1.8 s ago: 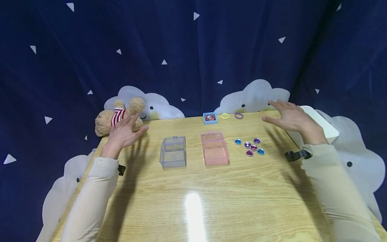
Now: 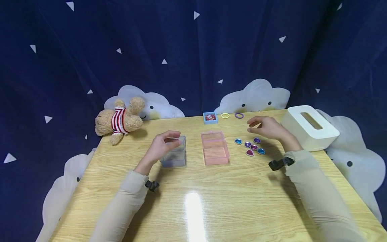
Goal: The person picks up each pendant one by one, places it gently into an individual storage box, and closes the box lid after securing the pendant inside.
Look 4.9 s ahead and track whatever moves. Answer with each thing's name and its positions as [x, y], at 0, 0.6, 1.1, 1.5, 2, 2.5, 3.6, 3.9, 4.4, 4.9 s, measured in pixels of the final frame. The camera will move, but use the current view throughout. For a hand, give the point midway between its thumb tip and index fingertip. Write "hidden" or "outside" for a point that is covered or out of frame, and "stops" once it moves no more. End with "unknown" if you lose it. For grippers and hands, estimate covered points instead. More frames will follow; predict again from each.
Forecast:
blue heart gem pendant: [238, 141] [238, 141] [238, 141] [238, 141] [238, 140] [238, 141] [226, 138] [221, 142] [219, 146] [217, 151]
left hand: [183, 138] [196, 146] [202, 148] [204, 149] stops
right hand: [249, 127] [242, 135] [239, 139] [238, 141] [238, 142] [239, 142] [228, 140] [223, 144] [221, 148] [218, 153]

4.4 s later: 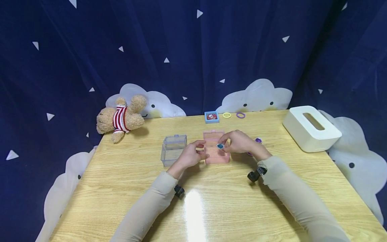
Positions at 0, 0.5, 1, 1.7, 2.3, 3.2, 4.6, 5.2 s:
purple heart gem pendant: [248, 145] [248, 145] [248, 145] [248, 145] [248, 145] [249, 143] [229, 141] [221, 148]
right hand: [222, 148] [220, 153] [220, 152] [231, 138] [247, 141] [249, 145] [230, 142] [223, 149]

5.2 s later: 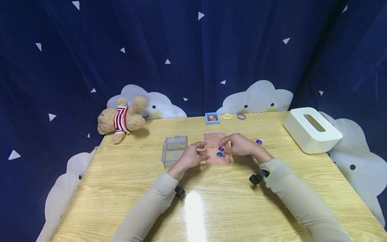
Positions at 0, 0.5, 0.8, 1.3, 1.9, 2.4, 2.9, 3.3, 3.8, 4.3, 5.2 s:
purple heart gem pendant: [221, 149] [219, 153] [218, 160] stops
dark purple heart gem pendant: [259, 142] [259, 142] [259, 142] [259, 142] [259, 142] [259, 142] [259, 142] [259, 141] [259, 141] [253, 139] [227, 144]
right hand: [223, 150] [220, 155] [221, 154] [223, 150] [236, 139] [253, 136] [259, 141] [259, 142] [259, 141] [253, 139] [228, 145]

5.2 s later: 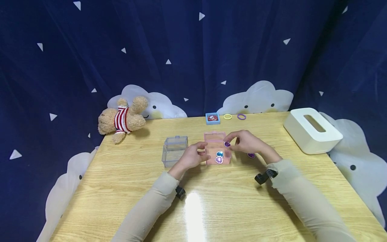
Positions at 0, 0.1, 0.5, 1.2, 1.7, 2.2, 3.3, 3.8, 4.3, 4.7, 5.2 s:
dark purple heart gem pendant: [227, 144] [225, 145] [221, 151] [212, 155] stops
magenta heart gem pendant: [252, 155] [252, 155] [252, 155] [252, 155] [252, 155] [252, 155] [252, 155] [252, 155] [251, 155] [250, 154] [246, 147]
left hand: [210, 150] [210, 150] [210, 150] [210, 150] [210, 150] [206, 147] [178, 143] [166, 146] [168, 152] stops
right hand: [228, 145] [226, 146] [221, 152] [221, 153] [224, 147] [232, 141] [252, 148] [252, 154] [252, 156] [252, 156] [247, 149]

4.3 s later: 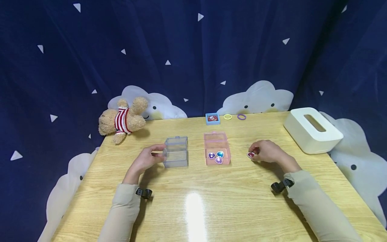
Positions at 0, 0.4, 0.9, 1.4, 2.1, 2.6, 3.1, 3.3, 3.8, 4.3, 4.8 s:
magenta heart gem pendant: [251, 155] [250, 154] [246, 147] [234, 142] [208, 142] [194, 145] [184, 149] [181, 151] [179, 154] [179, 155] [181, 157]
right hand: [252, 156] [252, 156] [247, 149] [235, 143] [210, 144] [196, 146] [185, 150] [183, 152] [180, 156] stops

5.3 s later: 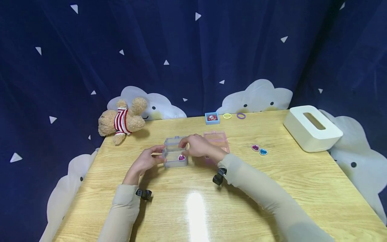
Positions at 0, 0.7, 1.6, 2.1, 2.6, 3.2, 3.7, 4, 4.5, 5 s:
magenta heart gem pendant: [255, 148] [255, 148] [255, 148] [255, 148] [255, 147] [251, 143] [238, 138] [227, 137] [206, 139] [189, 144]
right hand: [183, 151] [208, 140] [246, 139] [254, 146] [256, 148] [252, 144] [238, 140] [228, 139] [208, 140] [190, 146]

